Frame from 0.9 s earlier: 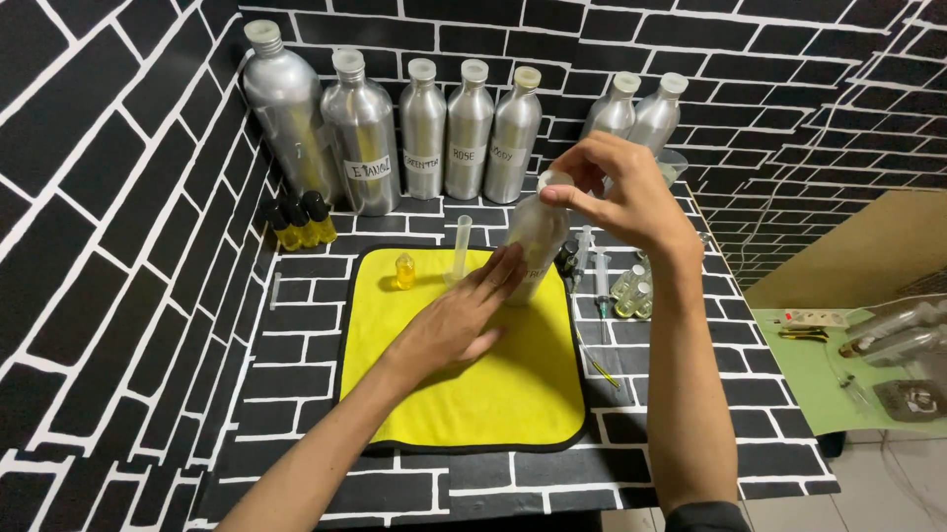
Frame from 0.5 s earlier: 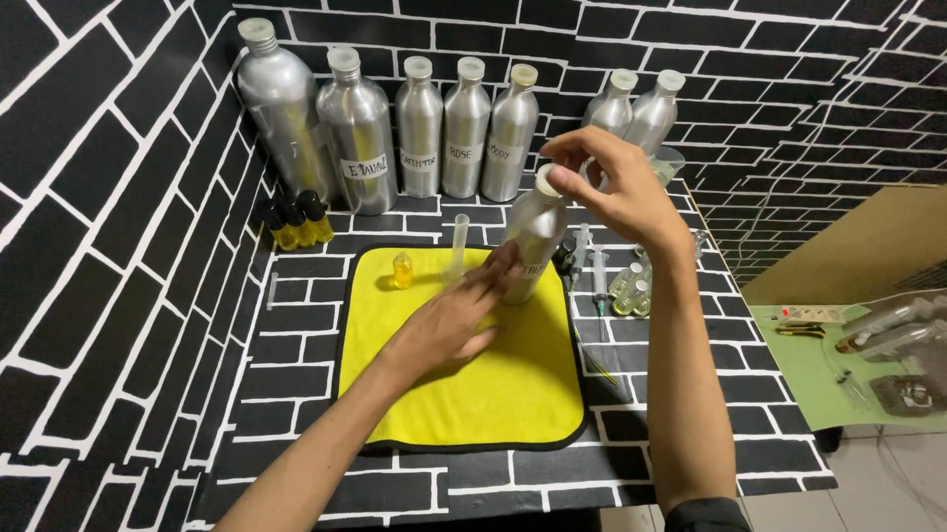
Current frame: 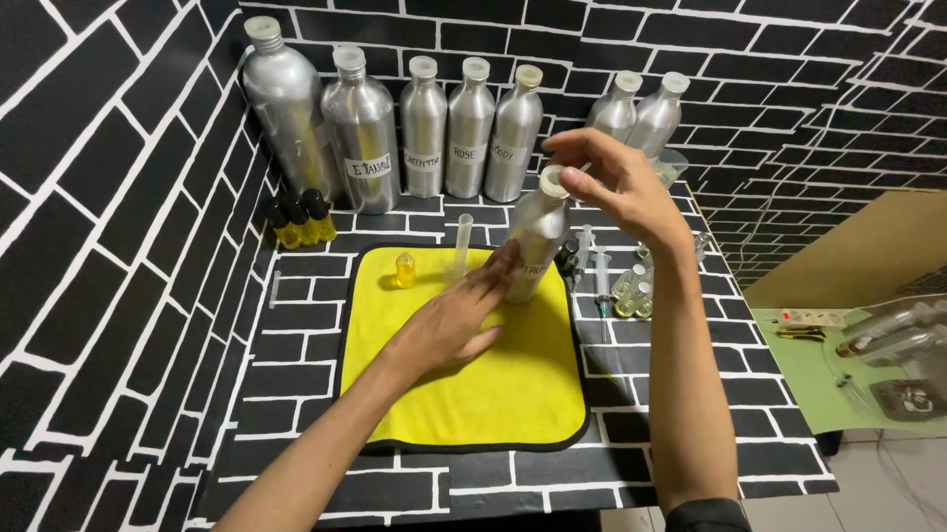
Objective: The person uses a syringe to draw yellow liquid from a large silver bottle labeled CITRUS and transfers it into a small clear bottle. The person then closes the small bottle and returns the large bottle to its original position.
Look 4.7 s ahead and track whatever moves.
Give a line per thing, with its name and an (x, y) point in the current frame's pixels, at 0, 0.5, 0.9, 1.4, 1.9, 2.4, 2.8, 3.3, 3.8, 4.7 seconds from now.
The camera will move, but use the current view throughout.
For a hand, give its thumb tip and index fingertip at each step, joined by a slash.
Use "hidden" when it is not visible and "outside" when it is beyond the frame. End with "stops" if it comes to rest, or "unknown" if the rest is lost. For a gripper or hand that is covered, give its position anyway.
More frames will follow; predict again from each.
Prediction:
left hand: (505, 332)/(522, 271) (506, 332)/(522, 270) (506, 293)/(527, 250) (537, 269)/(544, 230) (542, 268)/(542, 226) (549, 271)/(550, 229) (544, 270)/(543, 228) (550, 271)/(547, 227) (537, 273)/(546, 231) (538, 273)/(546, 232)
right hand: (550, 180)/(550, 158) (539, 195)/(557, 174) (566, 175)/(547, 161) (568, 184)/(551, 167) (557, 188)/(559, 168) (558, 189)/(553, 169) (562, 192)/(562, 160) (567, 189)/(549, 168) (560, 190)/(559, 165) (569, 188)/(551, 164)

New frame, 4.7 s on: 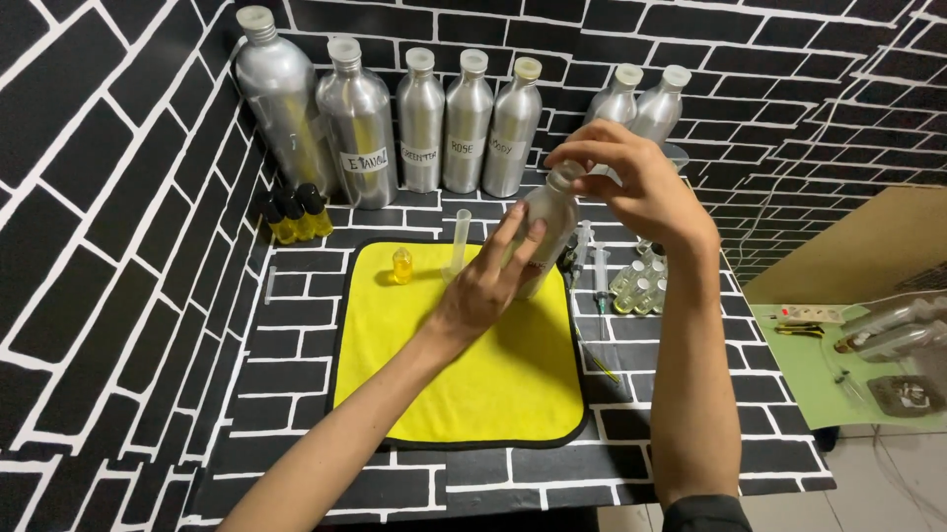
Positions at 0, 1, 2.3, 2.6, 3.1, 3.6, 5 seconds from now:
right hand: (567, 183)/(548, 159) (559, 173)/(556, 153) (558, 179)/(564, 156) (548, 181)/(572, 160) (548, 180)/(565, 151) (556, 179)/(553, 150) (547, 179)/(553, 160)

